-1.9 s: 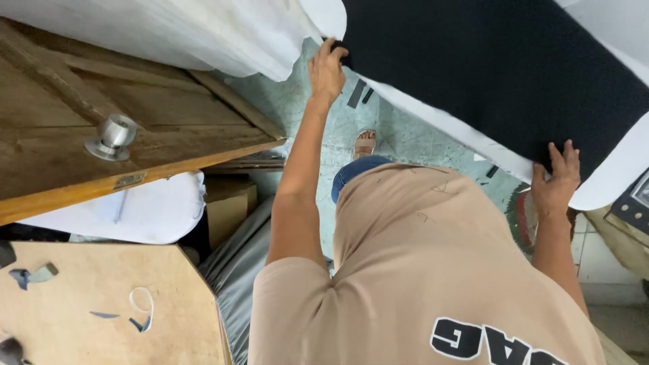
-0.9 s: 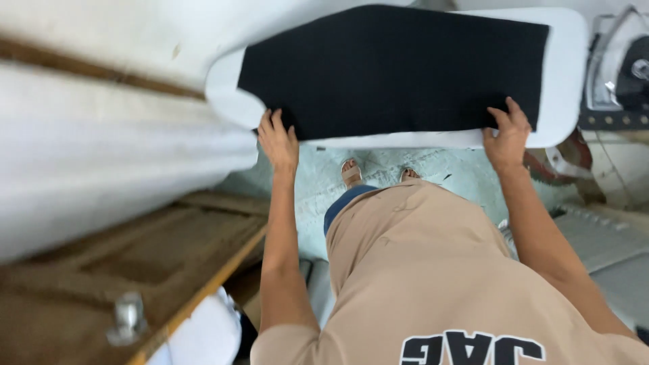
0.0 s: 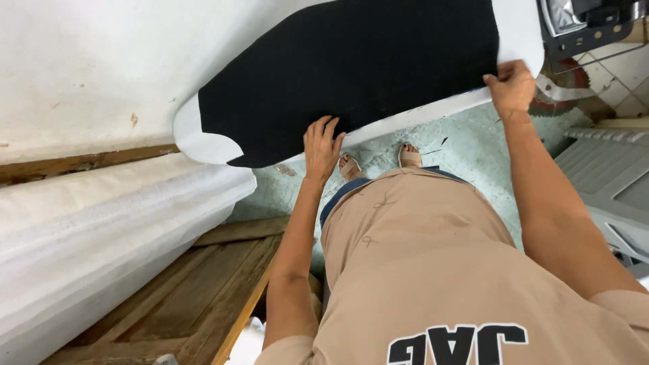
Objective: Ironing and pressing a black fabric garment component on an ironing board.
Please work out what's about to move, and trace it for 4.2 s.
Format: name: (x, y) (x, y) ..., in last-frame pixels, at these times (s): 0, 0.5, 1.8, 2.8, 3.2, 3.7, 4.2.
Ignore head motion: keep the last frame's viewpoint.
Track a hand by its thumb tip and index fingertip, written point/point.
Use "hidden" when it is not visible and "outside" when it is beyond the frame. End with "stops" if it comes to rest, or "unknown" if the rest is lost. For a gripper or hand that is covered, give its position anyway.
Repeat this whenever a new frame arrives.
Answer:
black fabric garment piece: (353, 73) (300, 89) (276, 153) (333, 100) (336, 101) (337, 107) (318, 102)
chrome steam iron with black handle: (580, 12) (580, 12) (580, 12) (580, 12) (580, 12) outside outside
left hand: (344, 132)/(337, 118) (422, 99)/(418, 88) (39, 128)/(6, 146) (326, 104)/(297, 81) (327, 101)/(295, 81) (326, 108)/(295, 85) (353, 84)/(345, 60)
right hand: (486, 75)/(500, 70) (459, 85)/(463, 64) (466, 100)/(487, 91) (445, 54)/(457, 43) outside outside (529, 19)/(533, 4)

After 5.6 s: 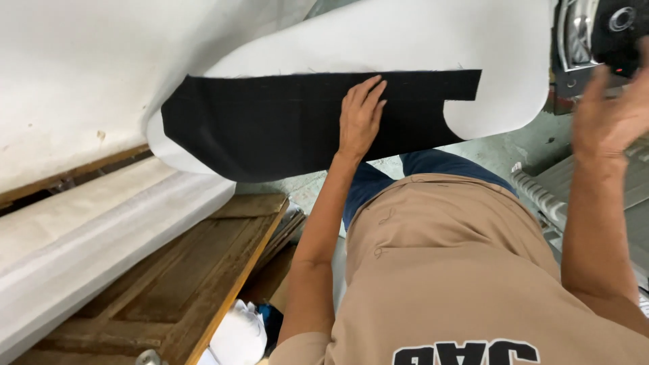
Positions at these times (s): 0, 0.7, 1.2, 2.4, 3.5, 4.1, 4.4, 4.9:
black fabric garment piece: (309, 124) (311, 120) (307, 120) (294, 120) (288, 122) (267, 122) (260, 120) (262, 120)
left hand: (382, 99)/(384, 81) (408, 88)/(407, 70) (410, 86)/(407, 72) (400, 108)/(398, 89) (395, 111)/(394, 105) (373, 129)/(368, 112) (364, 128)/(358, 111) (355, 138)/(355, 123)
right hand: (606, 64)/(643, 46) (448, 88)/(457, 70) (450, 88)/(457, 75) (455, 101)/(456, 95) (452, 112)/(454, 100) (446, 115)/(448, 99) (431, 123)/(430, 101) (422, 129)/(425, 117)

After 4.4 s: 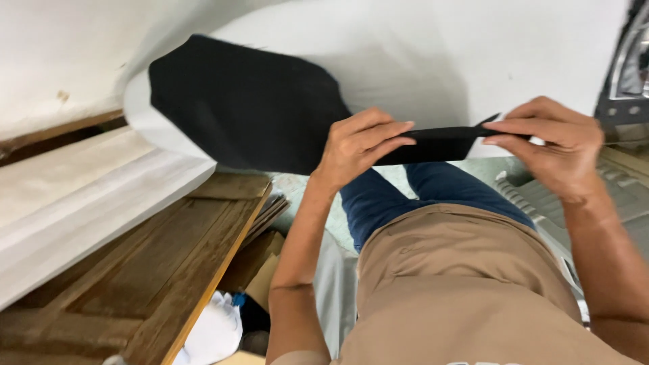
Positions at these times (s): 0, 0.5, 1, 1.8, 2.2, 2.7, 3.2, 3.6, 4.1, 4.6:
black fabric garment piece: (284, 114) (287, 114) (289, 121) (290, 122) (289, 118) (292, 114) (277, 106) (284, 115) (305, 112) (308, 110)
left hand: (411, 142)/(412, 123) (398, 151)/(402, 134) (403, 108)/(400, 103) (412, 120)/(416, 109) (418, 133)/(418, 112) (412, 129)/(412, 113) (396, 157)/(393, 162) (394, 85)/(385, 87) (382, 73)/(403, 75) (413, 92)/(429, 81)
right hand: (485, 145)/(491, 121) (472, 149)/(480, 137) (453, 121)/(459, 121) (470, 131)/(478, 126) (483, 139)/(494, 131) (476, 135)/(487, 127) (468, 171)/(477, 177) (448, 107)/(455, 105) (443, 91)/(454, 89) (450, 90)/(455, 87)

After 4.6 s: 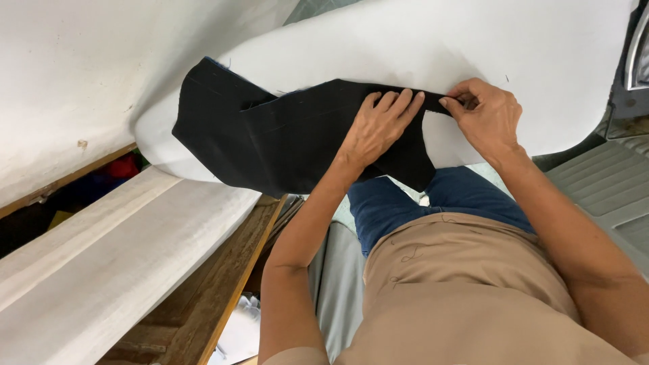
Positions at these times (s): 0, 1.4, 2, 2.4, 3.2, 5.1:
black fabric garment piece: (304, 134) (308, 137) (310, 138) (308, 141) (312, 137) (319, 140)
left hand: (407, 106)/(422, 95) (427, 119)/(432, 93) (427, 119)/(433, 93) (423, 121)/(431, 96) (423, 116)/(433, 95) (443, 133)/(455, 98)

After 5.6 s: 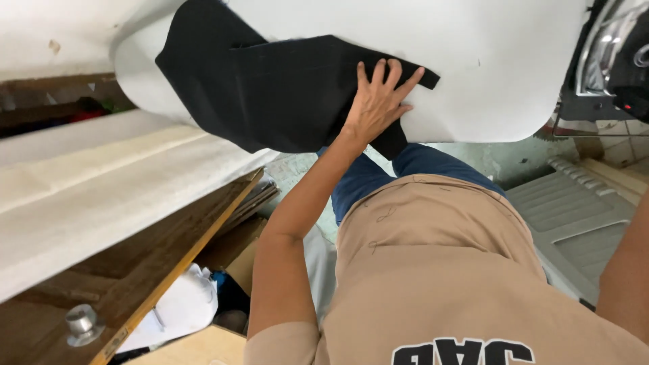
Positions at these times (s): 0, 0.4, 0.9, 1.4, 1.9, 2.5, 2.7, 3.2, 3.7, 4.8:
black fabric garment piece: (294, 91) (290, 92) (289, 98) (288, 97) (288, 96) (280, 98) (278, 98) (277, 95) (271, 98) (271, 94)
chrome steam iron with black handle: (581, 73) (584, 84) (483, 114) (486, 105) (459, 92) (462, 93) (461, 93) (454, 88) stops
left hand: (410, 105)/(422, 65) (409, 106)/(420, 68) (408, 108)/(420, 71) (408, 107)/(417, 70) (368, 69)/(374, 50) (358, 71)/(344, 62) (352, 75)/(342, 66) (349, 73)/(340, 61) (339, 80)/(320, 55) (333, 67)/(332, 56)

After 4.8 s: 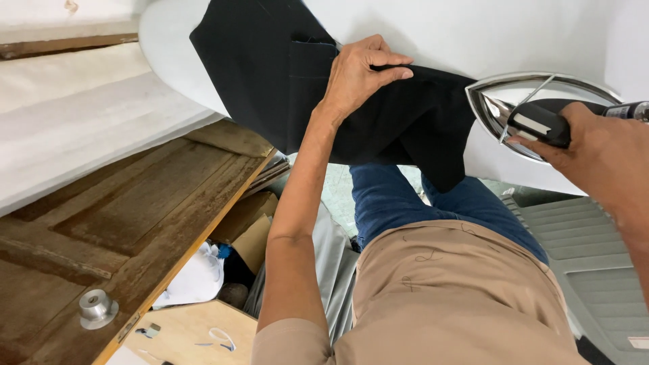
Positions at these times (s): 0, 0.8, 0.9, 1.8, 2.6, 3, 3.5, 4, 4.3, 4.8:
black fabric garment piece: (330, 91) (330, 90) (328, 90) (327, 90) (327, 93) (341, 98) (335, 97) (329, 97) (332, 94) (325, 98)
chrome steam iron with black handle: (542, 120) (534, 113) (528, 108) (512, 92) (511, 90) (498, 82) (506, 77) stops
left hand: (410, 72)/(412, 58) (396, 38)/(393, 52) (392, 39)/(391, 53) (387, 38)/(387, 49) (397, 39)/(385, 47) (385, 55)/(373, 39) unknown
right hand: (519, 143)/(573, 129) (512, 136)/(571, 127) (503, 131)/(565, 120) (483, 125)/(546, 92) (490, 113)/(549, 93) (473, 102)/(535, 83) (486, 91)/(549, 77) (493, 93)/(551, 78) (494, 89)/(554, 80) (492, 90)/(556, 79)

